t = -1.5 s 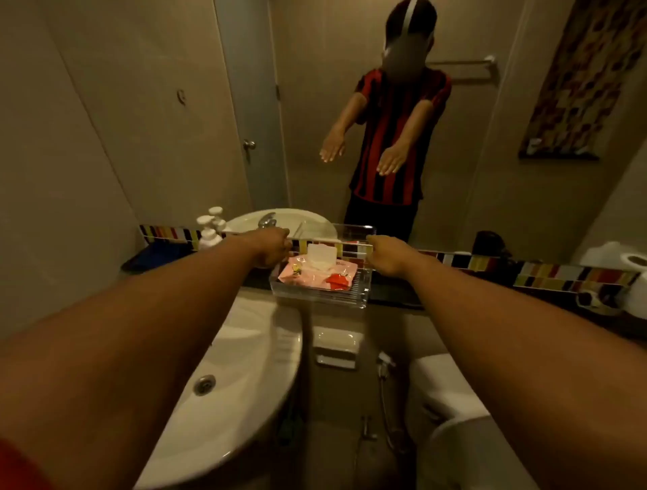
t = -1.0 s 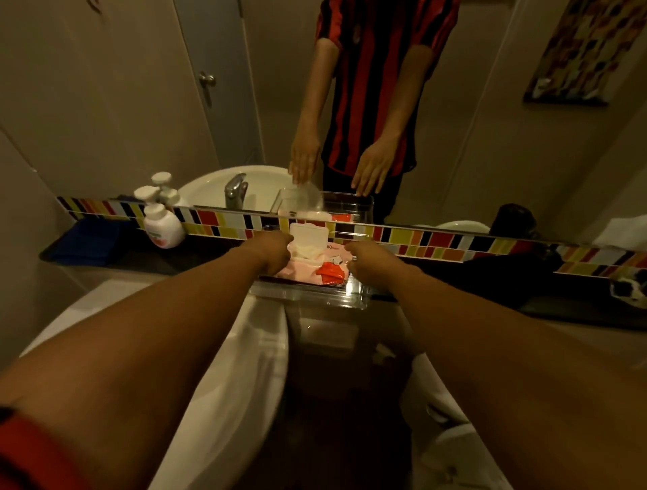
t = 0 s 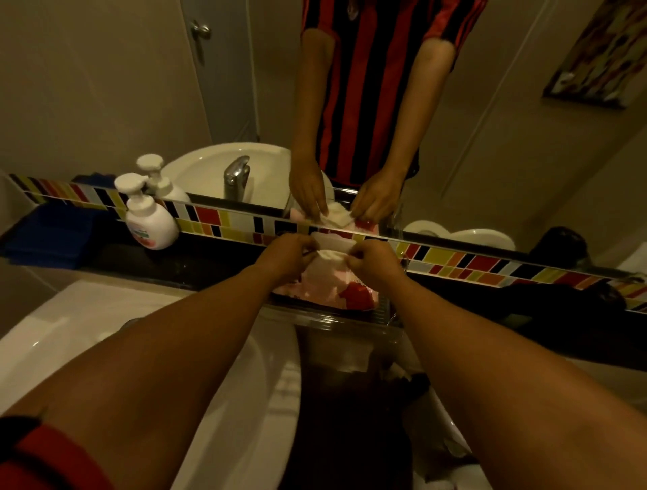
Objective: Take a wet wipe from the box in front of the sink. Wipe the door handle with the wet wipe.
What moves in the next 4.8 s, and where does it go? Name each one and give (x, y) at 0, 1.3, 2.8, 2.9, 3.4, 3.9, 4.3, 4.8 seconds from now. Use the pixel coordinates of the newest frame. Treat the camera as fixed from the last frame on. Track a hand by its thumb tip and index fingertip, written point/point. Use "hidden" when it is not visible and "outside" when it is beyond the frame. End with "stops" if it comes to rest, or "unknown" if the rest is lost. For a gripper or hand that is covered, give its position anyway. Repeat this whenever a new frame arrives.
white wet wipe: (332, 254) outside hidden hidden hidden hidden hidden hidden
left hand: (314, 254)/(317, 248) outside unknown
right hand: (346, 259)/(345, 264) outside unknown

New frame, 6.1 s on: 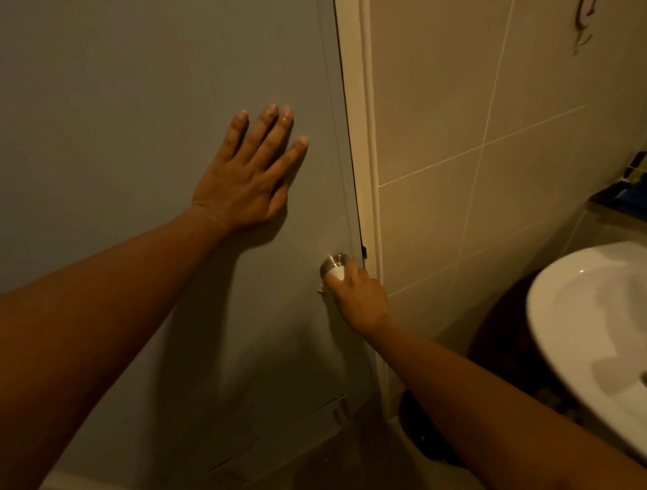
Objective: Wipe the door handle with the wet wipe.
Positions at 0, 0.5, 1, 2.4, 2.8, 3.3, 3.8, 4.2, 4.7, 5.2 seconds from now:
white wet wipe: (337, 275) (340, 280) (336, 277) (336, 278) (334, 278) (328, 285) (338, 285) (341, 285) (347, 284) (345, 282)
left hand: (290, 178)/(305, 129) (290, 179)/(303, 129) (288, 178)/(301, 128) (289, 178)/(303, 129) (289, 179)/(304, 129) (289, 177)/(301, 129) (292, 177)/(302, 129) (315, 250)/(309, 243) (346, 292)/(335, 269) (345, 297)/(331, 285)
right hand: (332, 293)/(329, 275) (343, 268)/(333, 268) (332, 298)/(328, 278) (330, 294)/(328, 273) (332, 271)/(338, 265) (330, 293)/(328, 274) (345, 281)/(342, 257) (357, 283)/(349, 267) (351, 289)/(348, 274) (352, 284)/(345, 267)

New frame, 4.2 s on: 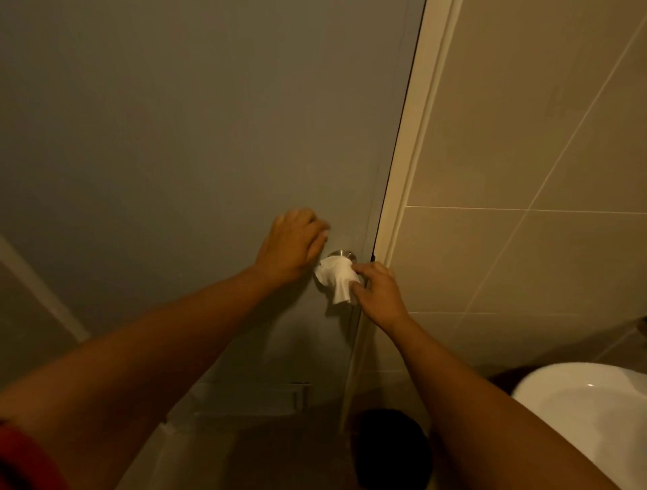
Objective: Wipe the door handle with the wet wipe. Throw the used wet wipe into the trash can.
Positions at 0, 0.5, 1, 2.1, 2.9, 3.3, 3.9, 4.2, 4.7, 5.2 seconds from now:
white wet wipe: (338, 277) (344, 279) (345, 277) (349, 271) (344, 280) (346, 291) (367, 374) (423, 409) (456, 433) (418, 424)
left hand: (324, 235)/(324, 228) (338, 284)/(339, 262) (336, 289)/(331, 274) (337, 285)/(335, 268) (332, 289)/(327, 275) (329, 294)/(329, 284) (353, 361)/(353, 353) (409, 395)/(401, 391) (436, 416)/(427, 422) (402, 414)/(403, 415)
right hand: (351, 281)/(352, 266) (344, 284)/(349, 271) (346, 280)/(348, 264) (352, 283)/(355, 275) (358, 284)/(354, 276) (358, 300)/(358, 302) (388, 372)/(384, 371) (453, 414)/(453, 419) (481, 433)/(477, 433) (440, 432)/(439, 431)

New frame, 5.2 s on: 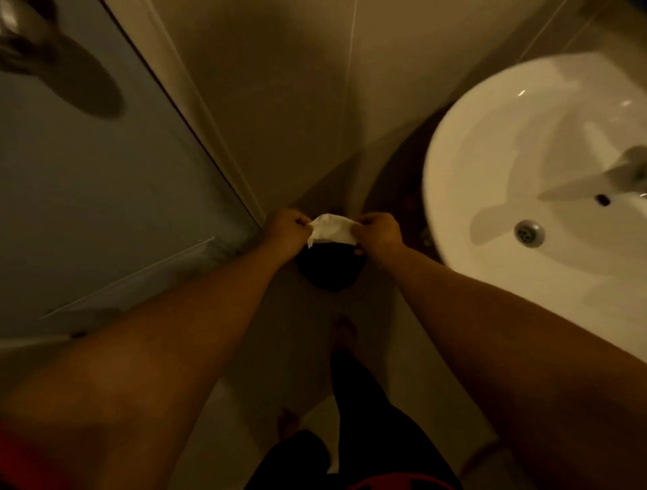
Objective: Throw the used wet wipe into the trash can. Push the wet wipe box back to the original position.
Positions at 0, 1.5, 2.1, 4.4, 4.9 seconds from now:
white wet wipe: (332, 229) hidden (320, 299) hidden hidden
left hand: (309, 229)/(312, 229) (322, 255)/(320, 250) (289, 218)/(284, 215) outside outside
right hand: (355, 229)/(355, 226) (338, 249)/(336, 249) (359, 234)/(358, 221) outside outside

